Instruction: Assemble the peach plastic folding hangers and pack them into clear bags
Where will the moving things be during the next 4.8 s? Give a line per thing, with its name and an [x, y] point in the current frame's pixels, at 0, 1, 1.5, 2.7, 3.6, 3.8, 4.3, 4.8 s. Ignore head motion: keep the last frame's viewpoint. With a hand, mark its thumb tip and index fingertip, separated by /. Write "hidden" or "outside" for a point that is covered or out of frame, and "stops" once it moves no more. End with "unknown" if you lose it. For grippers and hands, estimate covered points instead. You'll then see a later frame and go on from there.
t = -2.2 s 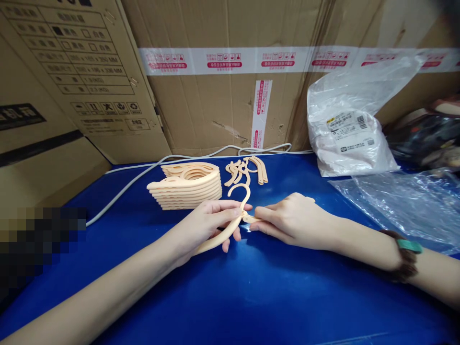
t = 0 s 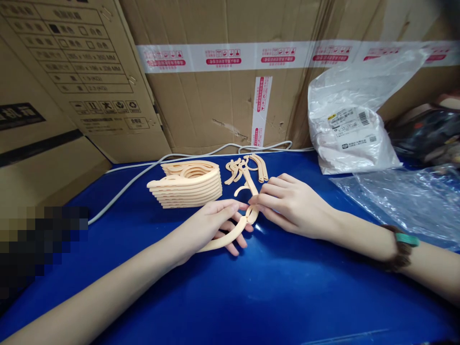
peach folding hanger body with hook: [248, 217] [287, 217] [289, 212] [289, 212] [289, 212] [289, 212] [275, 196] [298, 195]
peach hanger arm extension: [236, 169] [236, 169] [236, 169] [235, 168] [243, 233] [240, 241] [229, 222] [234, 207]
left hand: [245, 205]/[249, 221] [259, 211]/[241, 225] [250, 198]/[253, 235] [247, 199]/[254, 226] [260, 220]/[255, 222] [261, 223]/[257, 232] [247, 208]/[241, 204] [238, 193]/[246, 212]
right hand: [257, 208]/[256, 207] [280, 198]/[278, 192] [270, 185]/[275, 183] [237, 162]/[237, 166] [266, 210]/[264, 208] [264, 221]/[260, 220] [267, 242]/[271, 238] [266, 237]/[275, 240]

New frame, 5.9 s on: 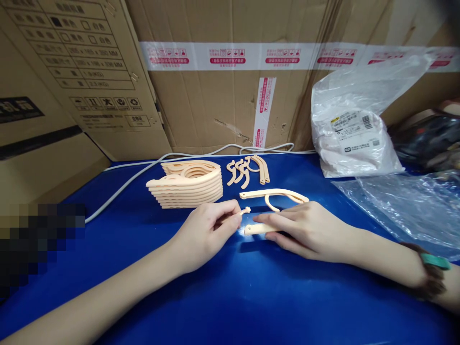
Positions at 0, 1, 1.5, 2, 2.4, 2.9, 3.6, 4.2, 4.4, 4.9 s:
peach hanger arm extension: [241, 212] [243, 223] [242, 225] [244, 230] [245, 231] [242, 231] [241, 229] [245, 231] stops
left hand: [244, 215]/[232, 232] [243, 222]/[236, 240] [244, 235]/[236, 241] [254, 232]/[236, 236] [253, 234]/[235, 237] [255, 236]/[236, 245] [258, 244]/[233, 243] [257, 234]/[238, 237] [255, 234]/[236, 236] [249, 233]/[237, 239]
right hand: [269, 235]/[258, 224] [269, 235]/[257, 226] [270, 234]/[269, 232] [270, 234]/[265, 231] [269, 235]/[267, 230] [269, 234]/[269, 229] [269, 236]/[265, 228] [269, 237]/[262, 230] stops

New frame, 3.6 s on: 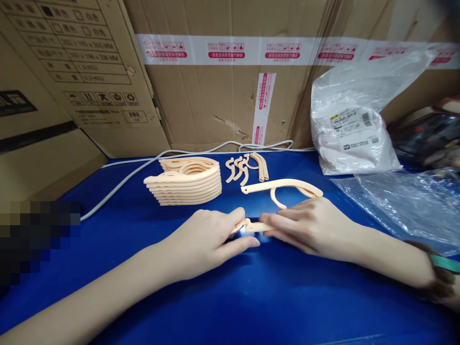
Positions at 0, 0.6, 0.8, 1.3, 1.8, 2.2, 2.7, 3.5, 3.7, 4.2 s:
peach folding hanger body with hook: [289, 193] [286, 195] [285, 196] [284, 196] [283, 197] [281, 198] [283, 195] [264, 202] [265, 204] [276, 219]
peach hanger arm extension: [240, 225] [244, 227] [244, 227] [245, 227] [242, 229] [242, 230] [241, 231] [233, 220] [234, 222] [224, 226]
left hand: [257, 240]/[232, 239] [256, 230]/[237, 234] [254, 230]/[235, 232] [249, 230]/[236, 235] [245, 233]/[233, 239] [244, 231]/[233, 239] [242, 231]/[232, 241] [236, 220]/[230, 222] [240, 224]/[232, 226] [229, 251]/[238, 253]
right hand: [268, 232]/[264, 224] [269, 233]/[261, 226] [269, 234]/[261, 228] [269, 233]/[260, 228] [267, 234]/[261, 229] [266, 233]/[261, 230] [266, 233]/[261, 228] [277, 204]/[274, 205] [274, 205]/[270, 202] [275, 200]/[268, 199]

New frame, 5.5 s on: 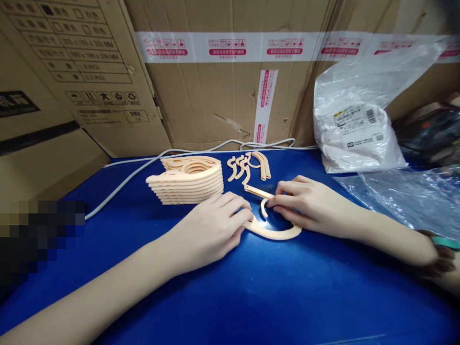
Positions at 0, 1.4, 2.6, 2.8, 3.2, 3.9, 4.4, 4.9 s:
peach folding hanger body with hook: [272, 215] [238, 226] [228, 228] [229, 227] [230, 210] [232, 217] [236, 214] [238, 212]
peach hanger arm extension: [246, 170] [246, 170] [269, 191] [270, 192] [285, 201] [271, 209] [285, 230] [295, 220]
left hand: [244, 224]/[250, 224] [230, 213]/[238, 214] [219, 213]/[228, 214] [218, 212]/[227, 214] [243, 241]/[249, 241] [244, 233]/[245, 233] [246, 227]/[243, 232] [246, 222]/[249, 222]
right hand: [277, 209]/[267, 209] [266, 229]/[259, 220] [267, 226]/[273, 233] [274, 203]/[265, 202] [278, 195]/[287, 200] [269, 212]/[276, 214] [274, 205]/[282, 217] [269, 199]/[269, 194]

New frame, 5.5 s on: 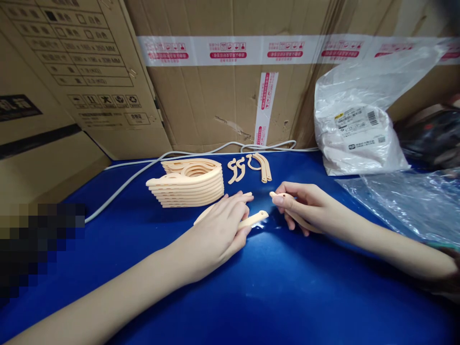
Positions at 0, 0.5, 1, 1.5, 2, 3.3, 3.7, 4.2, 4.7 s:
peach folding hanger body with hook: [240, 215] [242, 215] [243, 215] [244, 216] [245, 219] [246, 223] [247, 225] [240, 241] [241, 238]
peach hanger arm extension: [282, 201] [283, 205] [272, 211] [273, 212] [275, 218] [285, 227] [286, 232] [302, 256] [290, 226]
left hand: [249, 226]/[254, 219] [249, 226]/[252, 225] [251, 227]/[252, 228] [254, 227]/[259, 220] [253, 233]/[260, 219] [252, 242]/[262, 230] [254, 243]/[265, 231] [249, 238]/[259, 226] [249, 234]/[260, 221]
right hand: [270, 202]/[279, 210] [269, 210]/[273, 206] [269, 212]/[283, 233] [267, 220]/[274, 233] [274, 224]/[269, 224] [273, 232]/[267, 222] [273, 234]/[269, 229] [287, 268]/[287, 258] [279, 238]/[286, 227]

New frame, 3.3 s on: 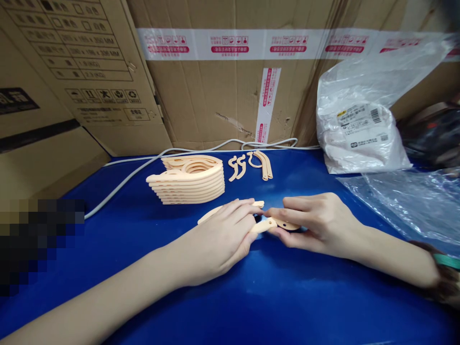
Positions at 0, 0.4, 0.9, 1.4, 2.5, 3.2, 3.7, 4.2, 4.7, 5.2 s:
peach folding hanger body with hook: [247, 220] [248, 222] [241, 238] [242, 235] [240, 239] [249, 235] [253, 233] [263, 236] [261, 225] [262, 221]
peach hanger arm extension: [286, 224] [288, 229] [303, 253] [292, 223] hidden [272, 220] [266, 216] [239, 236] [237, 235] [237, 232]
left hand: [253, 239]/[263, 228] [255, 240]/[266, 228] [250, 235]/[260, 223] [250, 231]/[261, 218] [252, 225]/[259, 209] [238, 217]/[259, 215] [234, 216]/[261, 206] [253, 254]/[262, 205] [262, 255]/[264, 196] [256, 246]/[260, 198]
right hand: [275, 229]/[268, 219] [274, 232]/[270, 226] [289, 265]/[288, 256] [280, 235]/[287, 225] [280, 271]/[259, 271] [285, 221]/[268, 224] [281, 217]/[270, 215] [276, 256]/[257, 227] [275, 218]/[293, 226] [274, 217]/[289, 226]

